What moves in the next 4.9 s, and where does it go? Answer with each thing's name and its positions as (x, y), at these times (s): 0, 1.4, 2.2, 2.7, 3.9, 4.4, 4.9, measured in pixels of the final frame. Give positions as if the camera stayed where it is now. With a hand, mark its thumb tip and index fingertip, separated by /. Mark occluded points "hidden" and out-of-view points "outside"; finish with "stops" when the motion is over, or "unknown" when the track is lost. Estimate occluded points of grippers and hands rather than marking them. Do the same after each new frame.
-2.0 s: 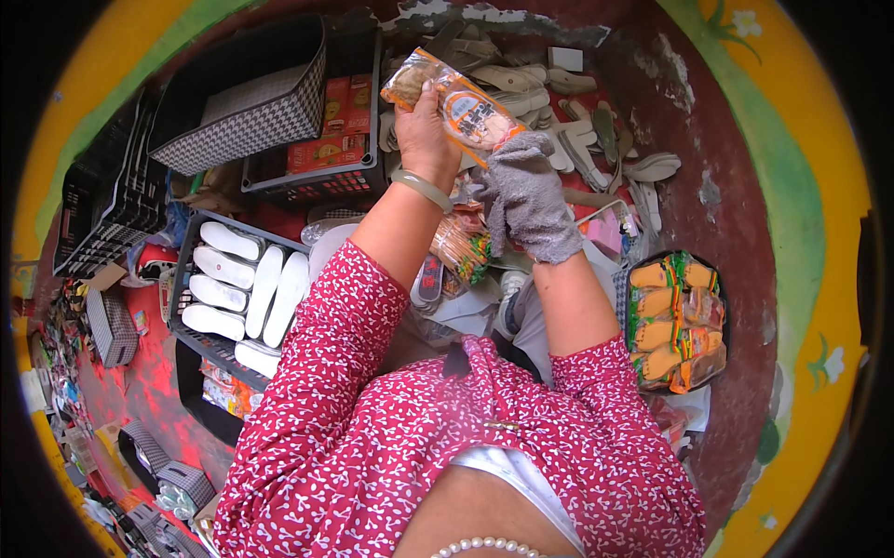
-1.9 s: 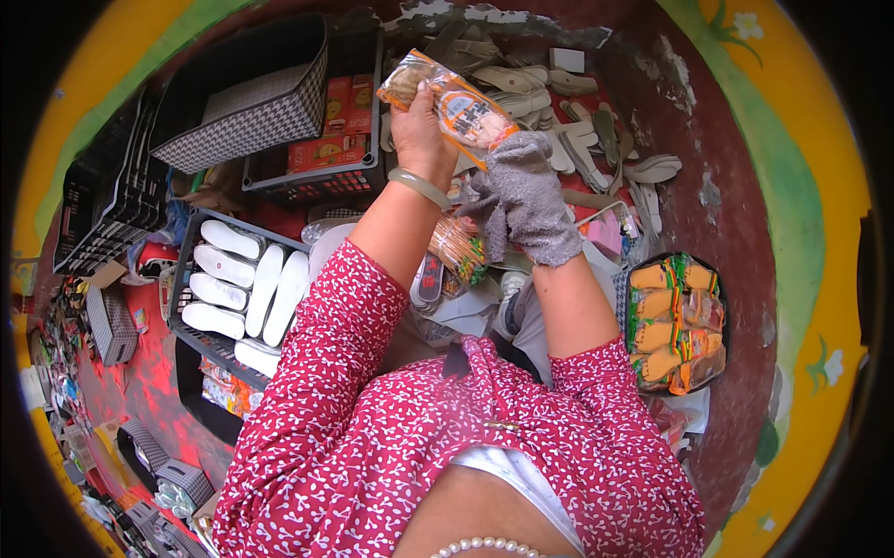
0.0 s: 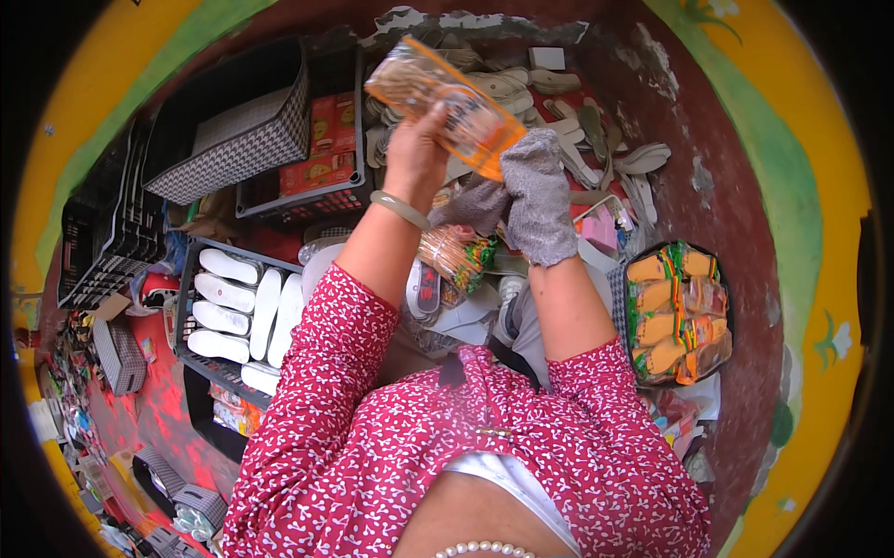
orange insole packet: (446, 107) (680, 246) (705, 306) (699, 308) (707, 318) stops
gray wiping cloth: (532, 195) (506, 195) (483, 191) (480, 193) (559, 149) (567, 149) (583, 172)
left hand: (433, 100)/(439, 89) (501, 146)/(507, 155) (475, 156)/(477, 171) (471, 155)/(475, 168) (423, 182)/(420, 170) (433, 212)/(432, 205) (412, 88)/(427, 83)
right hand: (511, 162)/(514, 153) (688, 249)/(689, 242) (707, 309)/(723, 306) (701, 301)/(708, 305) (580, 140)/(578, 123) (606, 137)/(589, 126) (600, 158)/(591, 139)

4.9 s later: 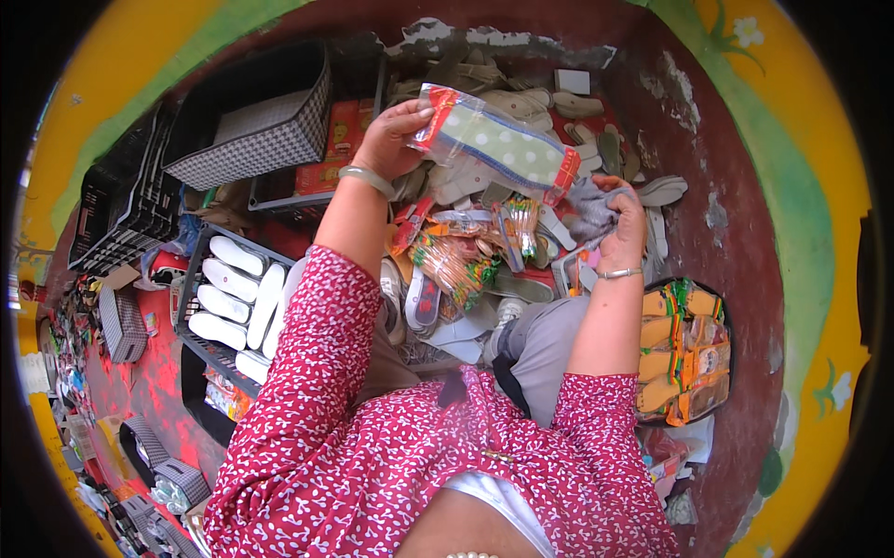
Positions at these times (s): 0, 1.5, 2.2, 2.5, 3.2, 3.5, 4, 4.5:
gray wiping cloth: (594, 209) (485, 154) (523, 178) (514, 170) (510, 180) (543, 194) (612, 183) (506, 181)
green polka-dot insoles in clear packet: (494, 141) (449, 130) (471, 133) (458, 141) (492, 243) (498, 239) (495, 211) (506, 227)
left hand: (427, 110)/(443, 106) (444, 128)/(485, 125) (457, 131)/(487, 120) (441, 121)/(448, 103) (525, 226)/(540, 207) (519, 226)/(541, 197) (498, 183)/(510, 140) (514, 207)/(532, 182)
right hand: (612, 197)/(605, 176) (456, 207)/(470, 157) (512, 169)/(519, 173) (513, 170)/(514, 184) (523, 172)/(524, 158) (558, 161)/(544, 169) (661, 196)/(643, 156) (512, 185)/(516, 156)

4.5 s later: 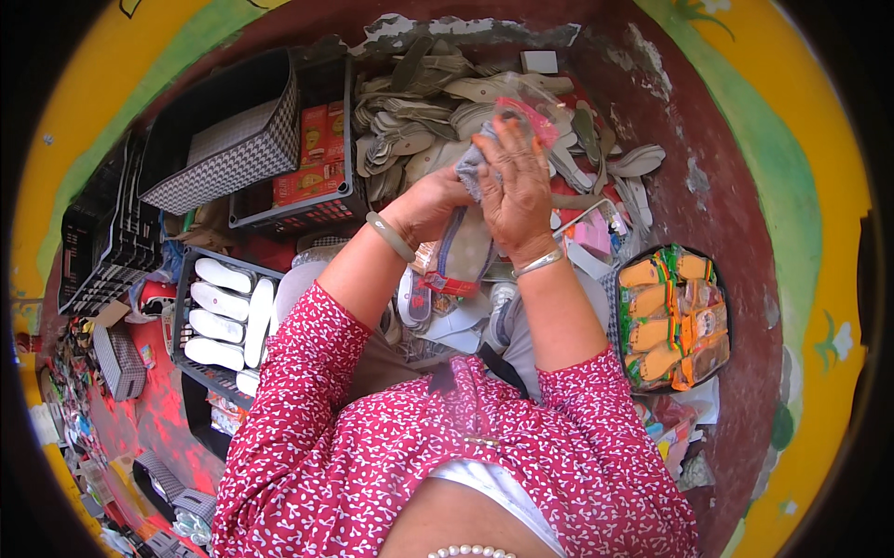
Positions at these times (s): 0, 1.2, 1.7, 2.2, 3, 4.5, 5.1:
gray wiping cloth: (475, 163) (425, 179) (453, 229) (489, 217) (453, 155) (531, 134) (516, 146)
green polka-dot insoles in clear packet: (481, 209) (419, 130) (375, 124) (443, 102) (428, 117) (494, 198) (478, 200)
left hand: (487, 189)/(502, 162) (411, 127)/(412, 105) (322, 108)/(327, 91) (379, 105)/(377, 101) (411, 120)/(445, 114) (483, 175)/(508, 154) (489, 172)/(492, 129)
right hand: (481, 167)/(482, 137) (431, 195)/(428, 153) (458, 195)/(453, 171) (478, 175)/(481, 156) (416, 225)/(413, 170) (528, 136)/(548, 106) (525, 149)/(538, 120)

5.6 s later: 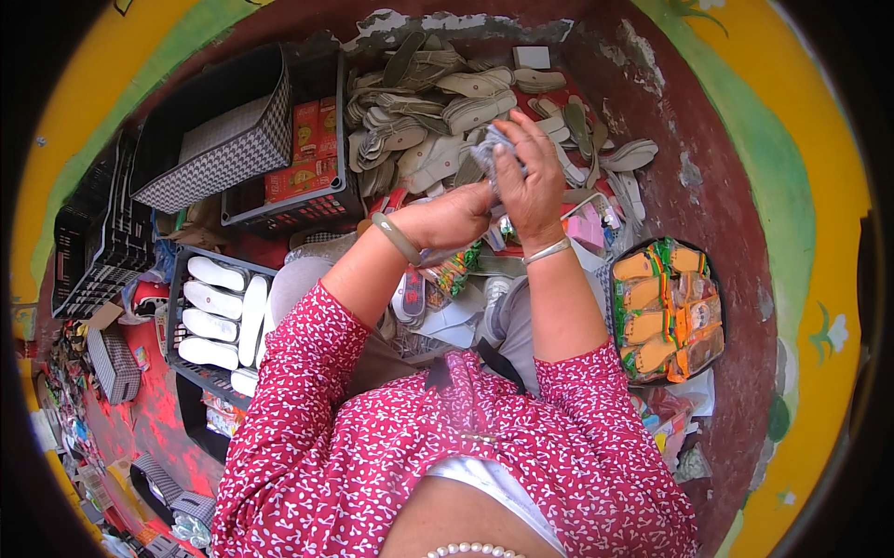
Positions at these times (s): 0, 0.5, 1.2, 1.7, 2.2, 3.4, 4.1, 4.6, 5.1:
gray wiping cloth: (490, 152) (530, 175) (489, 180) (487, 184) (480, 185) (472, 177) (515, 170) (515, 189) (466, 173)
green polka-dot insoles in clear packet: (482, 223) (460, 180) (394, 128) (431, 109) (400, 115) (346, 104) (379, 118) (379, 130) (398, 133)
left hand: (487, 227)/(509, 212) (453, 162)/(451, 89) (365, 106)/(323, 59) (385, 97)/(393, 79) (426, 119)/(448, 112) (349, 91)/(361, 77) (388, 108)/(395, 102) (394, 122)/(405, 117) (422, 132)/(449, 135)
right hand: (497, 150)/(498, 124) (555, 136)/(541, 134) (516, 144)/(486, 125) (483, 161)/(490, 142) (471, 159)/(470, 153) (511, 156)/(502, 138) (539, 146)/(538, 130) (538, 130)/(530, 114) (477, 148)/(499, 124)

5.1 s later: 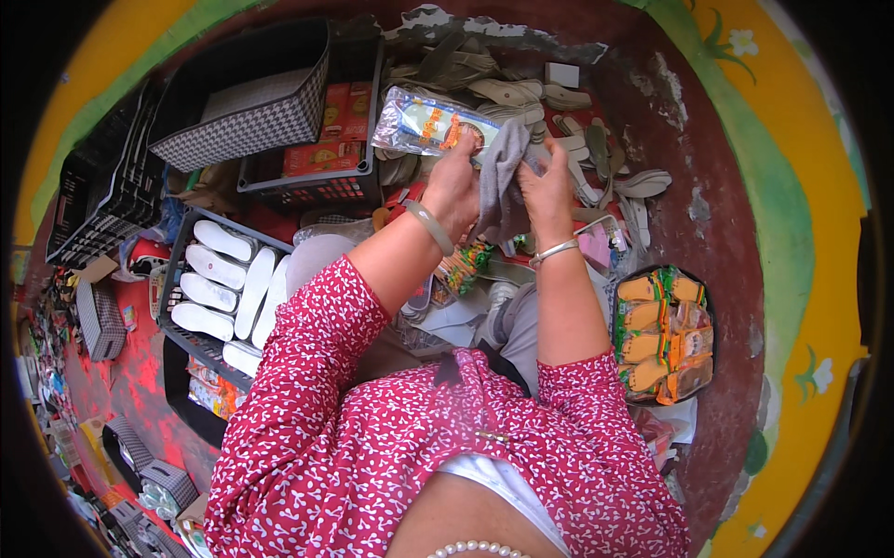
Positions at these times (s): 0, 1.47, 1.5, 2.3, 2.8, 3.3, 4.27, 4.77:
gray wiping cloth: (503, 179) (510, 198) (509, 198) (535, 184) (549, 191) (554, 193) (552, 194) (539, 167)
green polka-dot insoles in clear packet: (444, 128) (451, 108) (449, 108) (426, 92) (490, 117) (485, 124) (497, 125) (494, 134)
left hand: (468, 132)/(493, 140) (464, 100)/(479, 100) (463, 99)/(477, 99) (432, 82)/(446, 75) (478, 108)/(487, 101) (462, 103)/(475, 97) (478, 111)/(493, 111) (491, 117)/(516, 126)
right hand: (518, 156)/(540, 138) (525, 164)/(502, 154) (520, 167)/(502, 155) (548, 168)/(532, 145) (538, 164)/(539, 154) (556, 162)/(555, 153) (582, 159)/(570, 156) (521, 186)/(532, 169)

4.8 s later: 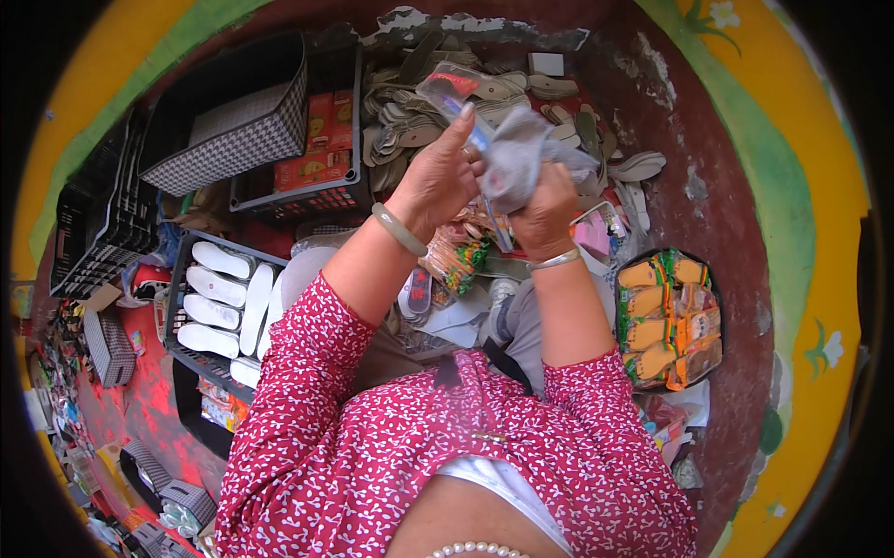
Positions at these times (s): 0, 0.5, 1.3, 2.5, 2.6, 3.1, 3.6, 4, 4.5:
gray wiping cloth: (520, 158) (500, 176) (507, 196) (562, 193) (567, 190) (599, 178) (632, 181) (548, 190) (581, 182)
green polka-dot insoles in clear packet: (471, 128) (396, 100) (451, 116) (511, 202) (513, 203) (511, 210) (513, 188) (498, 222) (504, 219)
left hand: (465, 111)/(493, 119) (390, 98)/(404, 88) (449, 114)/(454, 101) (513, 206)/(526, 190) (510, 211)/(524, 195) (510, 217)/(529, 198) (498, 188)/(515, 172) (508, 221)/(517, 206) (499, 224)/(511, 213)
right hand: (504, 179)/(512, 160) (517, 182)/(506, 161) (503, 166)/(493, 165) (569, 146)/(563, 130) (583, 146)/(577, 134) (615, 155)/(611, 149) (667, 164)/(642, 151) (567, 166)/(555, 159) (604, 155)/(598, 145)

